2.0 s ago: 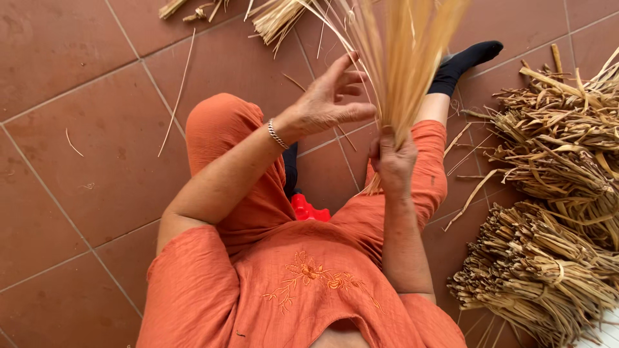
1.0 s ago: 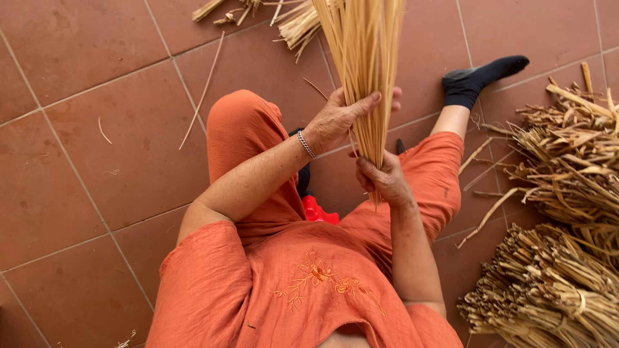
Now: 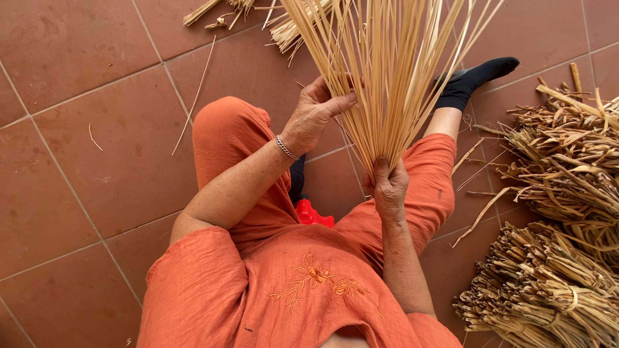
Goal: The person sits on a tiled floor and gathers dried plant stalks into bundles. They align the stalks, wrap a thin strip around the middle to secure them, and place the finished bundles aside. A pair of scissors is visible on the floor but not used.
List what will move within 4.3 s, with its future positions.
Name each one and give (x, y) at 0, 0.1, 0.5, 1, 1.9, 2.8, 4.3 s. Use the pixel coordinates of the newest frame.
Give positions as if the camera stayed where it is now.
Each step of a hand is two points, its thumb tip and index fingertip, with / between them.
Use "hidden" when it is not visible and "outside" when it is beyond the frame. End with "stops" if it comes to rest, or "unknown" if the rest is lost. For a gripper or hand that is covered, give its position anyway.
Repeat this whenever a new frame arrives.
bundle of pale dried stalks: (385, 82) (384, 78) (386, 81) (396, 92) (381, 102) (380, 108) (403, 114)
left hand: (350, 96)/(353, 77) (348, 95)/(346, 73) (340, 84)/(341, 70) (358, 90)/(343, 93) (358, 84)/(354, 81) (315, 61)/(312, 80) (267, 49)/(253, 25)
right hand: (383, 159)/(375, 164) (381, 160)/(375, 163) (388, 161)/(377, 169) (391, 167)/(382, 173) (376, 181)/(372, 180) (380, 180)/(371, 185) (390, 174)/(380, 177)

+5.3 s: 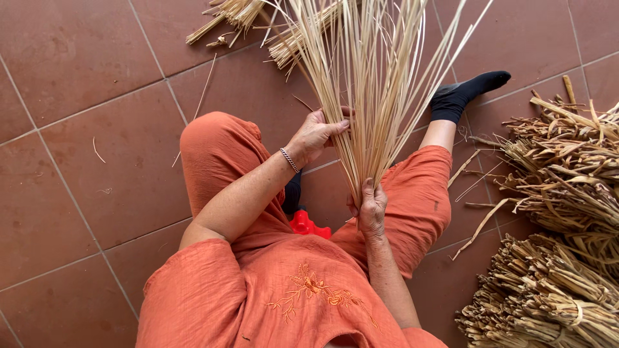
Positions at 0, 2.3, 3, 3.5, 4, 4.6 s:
bundle of pale dried stalks: (368, 97) (417, 133) (514, 96) (521, 123) (507, 120) (498, 88)
thin tan stalk: hidden hidden (249, 64) (272, 34) stops
right hand: (371, 178)/(359, 186) (397, 163)/(393, 165) (442, 156)/(437, 157) (450, 171)/(443, 172) (446, 163)/(441, 166) (434, 159)/(424, 161)

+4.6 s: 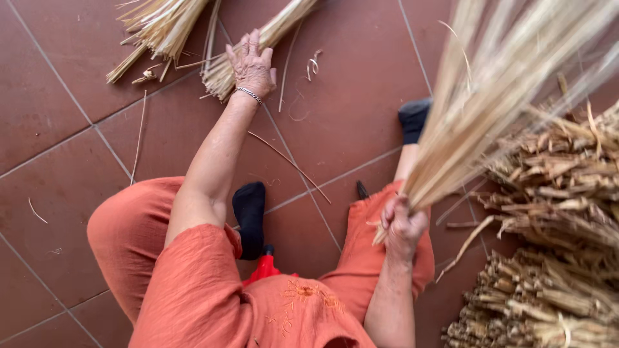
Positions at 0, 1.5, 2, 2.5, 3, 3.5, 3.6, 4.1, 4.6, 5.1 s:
bundle of pale dried stalks: (474, 111) (372, 76) (385, 158) (384, 161) (402, 118) (435, 181) (436, 190) (426, 234) (427, 207) (415, 210)
left hand: (273, 72)/(269, 56) (406, 129)/(411, 93) unknown
right hand: (403, 197)/(394, 195) (312, 182)/(314, 187) (336, 181)/(387, 165) (348, 157)/(371, 143) (347, 147)/(363, 128) (402, 245)/(461, 178) (410, 249)/(450, 194) (428, 262)/(432, 236) (520, 330)/(550, 326) (503, 274)/(501, 278)

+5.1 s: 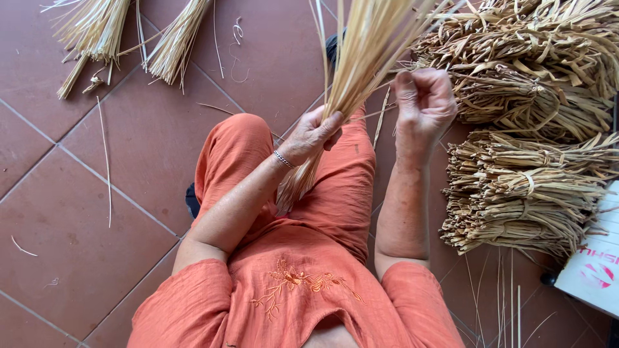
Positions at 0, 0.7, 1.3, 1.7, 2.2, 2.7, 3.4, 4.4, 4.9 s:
bundle of pale dried stalks: (346, 87) (297, 87) (285, 83) (169, 80) (94, 82) (162, 80) (318, 98) (285, 66) (304, 150)
long thin pale stalk: (392, 106) (460, 72) (423, 57) (401, 55) (308, 51) (269, 54) hidden hidden hidden
left hand: (338, 116)/(343, 124) (305, 119)/(302, 118) (297, 117)/(292, 113) (207, 89)/(208, 94) (165, 98)/(157, 92) (211, 87)/(213, 87) (334, 129)/(323, 107) (269, 67)/(300, 64) (290, 80)/(310, 80)
right hand: (405, 71)/(410, 83) outside (445, 49)/(435, 46) (436, 26)/(429, 26) (320, 12)/(318, 15) (230, 168)/(234, 114) (282, 137)/(292, 107) (321, 78)/(314, 57) unknown

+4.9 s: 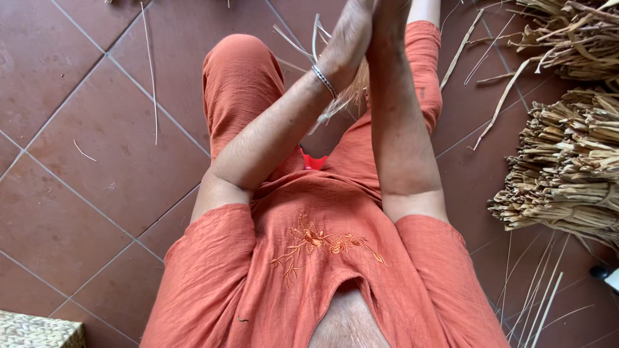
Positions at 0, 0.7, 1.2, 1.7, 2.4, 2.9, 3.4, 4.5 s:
bundle of pale dried stalks: (356, 87) outside outside outside outside outside outside (349, 8)
left hand: outside outside outside outside outside outside outside (362, 40)/(358, 16)

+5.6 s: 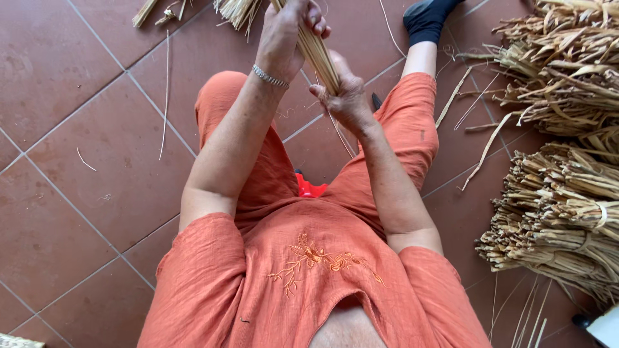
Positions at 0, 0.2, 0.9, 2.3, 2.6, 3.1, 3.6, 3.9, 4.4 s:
bundle of pale dried stalks: (314, 48) (310, 18) (211, 22) outside (268, 2) (276, 28) (257, 33) (255, 30) (257, 38)
left hand: outside/(312, 3) (343, 56)/(345, 26) (300, 30)/(337, 7) (309, 25)/(337, 13) (309, 31)/(332, 13) (289, 10)/(313, 22) (270, 7)/(282, 6) (281, 9)/outside (271, 15)/(280, 16)
right hand: (313, 91)/(324, 57) (313, 81)/(313, 74) (313, 41)/(329, 1) (324, 41)/(328, 11) (320, 47)/(331, 10) (455, 53)/(422, 28) (439, 87)/(416, 67) (400, 94)/(388, 72) (435, 77)/(409, 56)

